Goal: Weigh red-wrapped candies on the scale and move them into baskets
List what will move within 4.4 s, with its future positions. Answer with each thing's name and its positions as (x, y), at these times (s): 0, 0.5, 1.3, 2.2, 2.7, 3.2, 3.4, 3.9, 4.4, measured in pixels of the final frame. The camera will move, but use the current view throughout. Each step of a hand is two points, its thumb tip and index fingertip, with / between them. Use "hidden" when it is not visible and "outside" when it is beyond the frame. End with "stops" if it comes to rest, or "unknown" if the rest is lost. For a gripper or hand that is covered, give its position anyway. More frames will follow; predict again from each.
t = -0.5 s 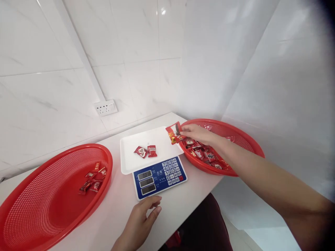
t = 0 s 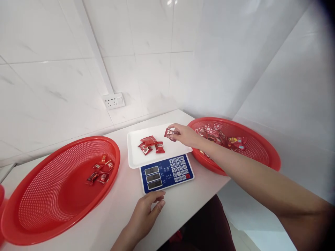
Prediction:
large red snack packet: hidden hidden hidden hidden (226, 140) (174, 143) (171, 141) (183, 189) (167, 213)
red candy with dark label: hidden hidden hidden hidden (216, 136) (165, 141) (166, 143) (172, 150) (172, 150)
red candy with white print: (171, 133) (162, 142) (154, 153) stops
left hand: (163, 201)/(165, 194) (163, 202)/(166, 195) (174, 221)/(177, 217) (171, 217)/(175, 210) (170, 215)/(174, 210) (169, 212)/(173, 207) (169, 212)/(173, 208) (169, 216)/(170, 190) (167, 211)/(170, 198)
right hand: (170, 136)/(166, 131) (164, 143)/(158, 138) unknown

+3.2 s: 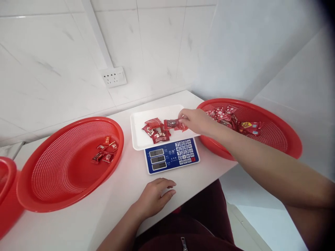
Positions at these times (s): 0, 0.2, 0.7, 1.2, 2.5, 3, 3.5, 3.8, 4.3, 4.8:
large red snack packet: (182, 125) (179, 123) (192, 173) (173, 194) (170, 189) (170, 190) (172, 194) (173, 188) stops
red candy with dark label: (171, 123) (172, 126) (180, 133) (180, 133) (171, 127) stops
left hand: (174, 191)/(177, 187) (174, 191)/(177, 187) (175, 197)/(176, 172) (173, 192)/(176, 180) (173, 193)/(172, 180) (173, 192)/(171, 183) (174, 197)/(175, 186) (175, 191)/(175, 184) (175, 186)/(173, 190) (176, 189)/(176, 195)
right hand: (181, 119)/(179, 121) (178, 118)/(178, 119) (194, 163)/(197, 165) (180, 185)/(176, 181) (173, 137)/(172, 131) (181, 184)/(179, 183) (182, 186)/(179, 191) (184, 179)/(183, 187) (178, 186)/(177, 191) (176, 188)/(178, 194)

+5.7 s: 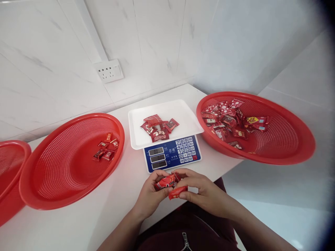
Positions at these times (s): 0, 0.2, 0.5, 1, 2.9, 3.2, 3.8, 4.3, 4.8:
red plastic basket: (72, 161) (72, 161) (72, 161) (72, 161) (72, 161) (72, 161) (72, 161) (72, 161) (74, 178)
red and yellow snack packet: (255, 121) (255, 121) (255, 121) (255, 121) hidden (248, 121) (243, 132) (239, 135) (240, 135)
left hand: (174, 188)/(170, 177) (174, 189)/(173, 176) (176, 188)/(173, 188) (173, 188)/(169, 186) unknown
right hand: (179, 194)/(172, 194) (177, 195)/(170, 195) (177, 189)/(172, 189) (178, 195)/(171, 194) (238, 135)/(232, 127) (242, 126)/(236, 120) (234, 135)/(242, 125) (229, 137)/(236, 126) (230, 137)/(237, 127)

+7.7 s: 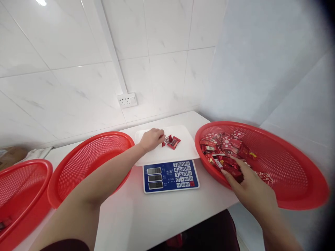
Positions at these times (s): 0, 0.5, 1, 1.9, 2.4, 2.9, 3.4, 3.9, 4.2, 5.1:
red and yellow snack packet: (229, 165) (230, 165) (229, 165) (228, 165) (229, 165) (233, 162) (172, 159) (151, 147) stops
red candy with gold character: hidden hidden hidden hidden hidden hidden (189, 164) (188, 169) (177, 155) (163, 150)
red candy with dark label: (174, 142) (174, 142) (174, 142) (171, 142) (113, 154) hidden hidden hidden hidden hidden
left hand: (164, 136)/(162, 139) (124, 141)/(122, 140) (149, 147)/(153, 142) (171, 144)/(172, 138) (123, 158)/(122, 145) (118, 170)/(119, 158) (167, 163)/(171, 158) (152, 146)/(149, 138) (169, 184)/(170, 188) (170, 206)/(171, 210)
right hand: (225, 168)/(231, 157) (225, 167)/(231, 157) (225, 167)/(230, 157) (226, 167)/(230, 157) (225, 167)/(230, 156) (226, 164)/(235, 152) (181, 168)/(180, 156) (184, 171)/(184, 158) (172, 155)/(175, 145) unknown

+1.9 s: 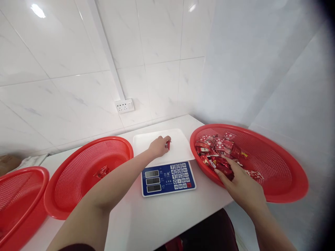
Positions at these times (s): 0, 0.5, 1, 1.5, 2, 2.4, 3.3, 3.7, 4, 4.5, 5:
red plastic basket: (86, 174) (86, 174) (84, 165) stops
red and yellow snack packet: (221, 165) (222, 165) (225, 162) (169, 161) (148, 151) stops
red candy with gold character: hidden hidden hidden (185, 165) (185, 170) (174, 158) (160, 153) stops
red candy with dark label: (167, 145) (112, 158) hidden hidden hidden hidden hidden hidden hidden hidden hidden
left hand: (167, 146)/(169, 141) (121, 162)/(120, 149) (116, 174)/(117, 162) (163, 164)/(167, 160) (149, 149)/(146, 142) (166, 185)/(168, 189) (168, 208)/(169, 211) stops
right hand: (218, 167)/(222, 157) (218, 166)/(222, 157) (218, 163)/(226, 152) (176, 168)/(176, 157) (179, 171)/(179, 160) (169, 157)/(171, 147) unknown

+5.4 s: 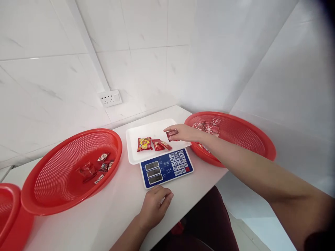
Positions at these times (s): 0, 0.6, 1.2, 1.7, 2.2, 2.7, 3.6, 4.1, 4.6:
dark red candy packet: (172, 134) (160, 131) (167, 133) (163, 139) (163, 139) (150, 145) hidden hidden hidden
right hand: (170, 139)/(163, 133) (155, 135)/(153, 131) (163, 138)/(161, 133) (159, 144)/(156, 140) (159, 141)/(157, 138) (147, 147)/(144, 143) (227, 159)/(218, 147) (230, 157)/(220, 149) (225, 151)/(220, 148)

